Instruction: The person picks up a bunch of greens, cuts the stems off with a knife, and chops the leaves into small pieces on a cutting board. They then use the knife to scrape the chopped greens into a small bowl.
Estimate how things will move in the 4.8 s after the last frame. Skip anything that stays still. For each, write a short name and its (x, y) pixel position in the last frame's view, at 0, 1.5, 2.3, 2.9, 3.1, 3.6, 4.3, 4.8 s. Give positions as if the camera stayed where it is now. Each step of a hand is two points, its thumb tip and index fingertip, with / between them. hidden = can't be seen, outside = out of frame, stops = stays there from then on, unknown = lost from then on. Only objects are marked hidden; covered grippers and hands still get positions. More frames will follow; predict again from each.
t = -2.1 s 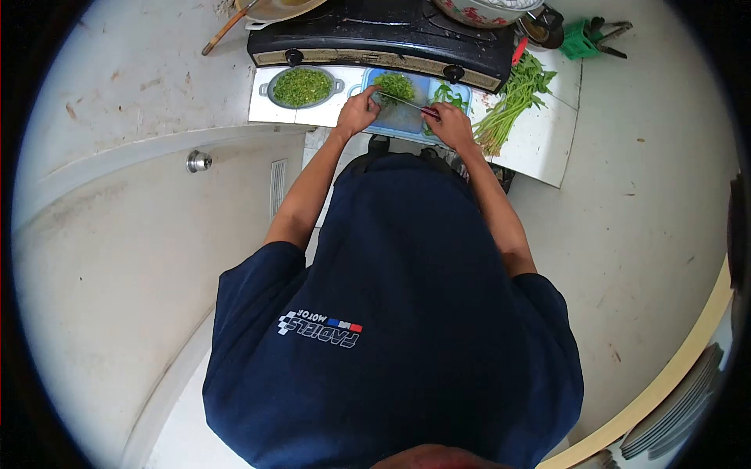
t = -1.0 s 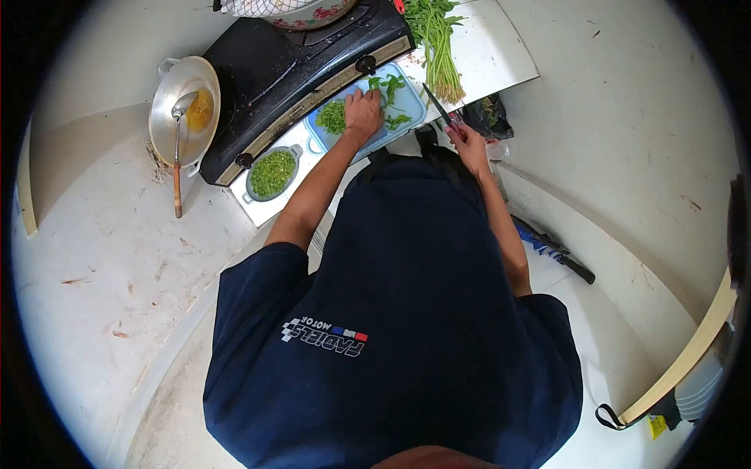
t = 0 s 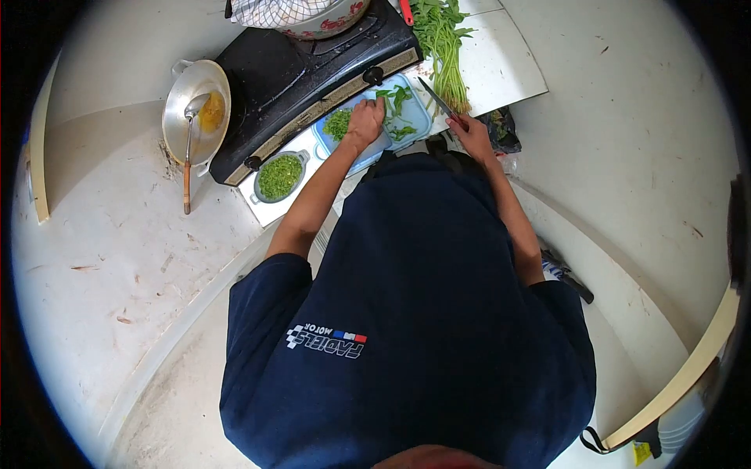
red-handled kitchen knife: (442, 104) (378, 96) (340, 138) (317, 135) (313, 144) (318, 148) (341, 131) (360, 148)
small sprig of leafy green stems: (381, 100) (381, 127) (344, 157) (317, 168) (312, 178) (309, 188) (320, 164) (332, 159)
left hand: (376, 118)/(379, 102) (373, 122)/(375, 112) (330, 151)/(335, 144) (315, 163)/(318, 158) (312, 169)/(316, 164) (309, 173)/(313, 167) (327, 162)/(332, 162) (337, 165)/(338, 155)
right hand: (450, 120)/(453, 122) (380, 115)/(382, 116) (346, 153)/(351, 156) (315, 156)/(316, 152) (311, 163)/(313, 159) (315, 170)/(317, 167) (345, 147)/(353, 149) (373, 158)/(386, 157)

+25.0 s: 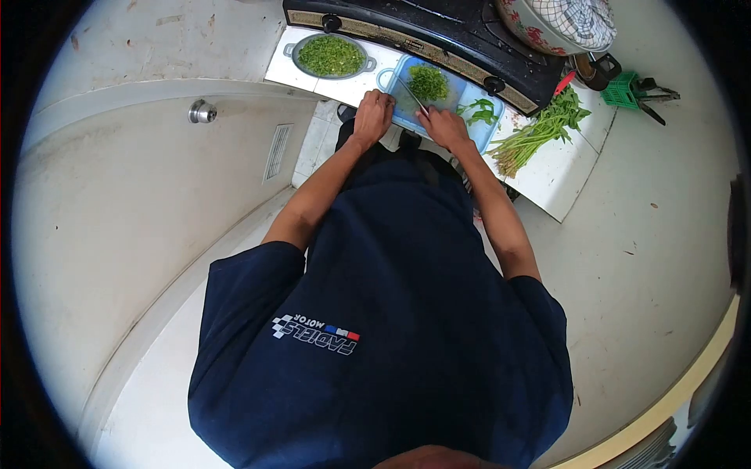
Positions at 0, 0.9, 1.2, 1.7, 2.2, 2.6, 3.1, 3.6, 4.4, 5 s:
red-handled kitchen knife: (420, 104) (408, 112) (413, 112) (406, 113) (407, 109) (404, 113) (406, 115) stops
right hand: (419, 115)/(432, 118) (409, 123)/(420, 124) (413, 123)/(424, 123) (406, 123)/(417, 124) (406, 116)/(417, 118) (403, 119)/(415, 121) (406, 124)/(417, 124) stops

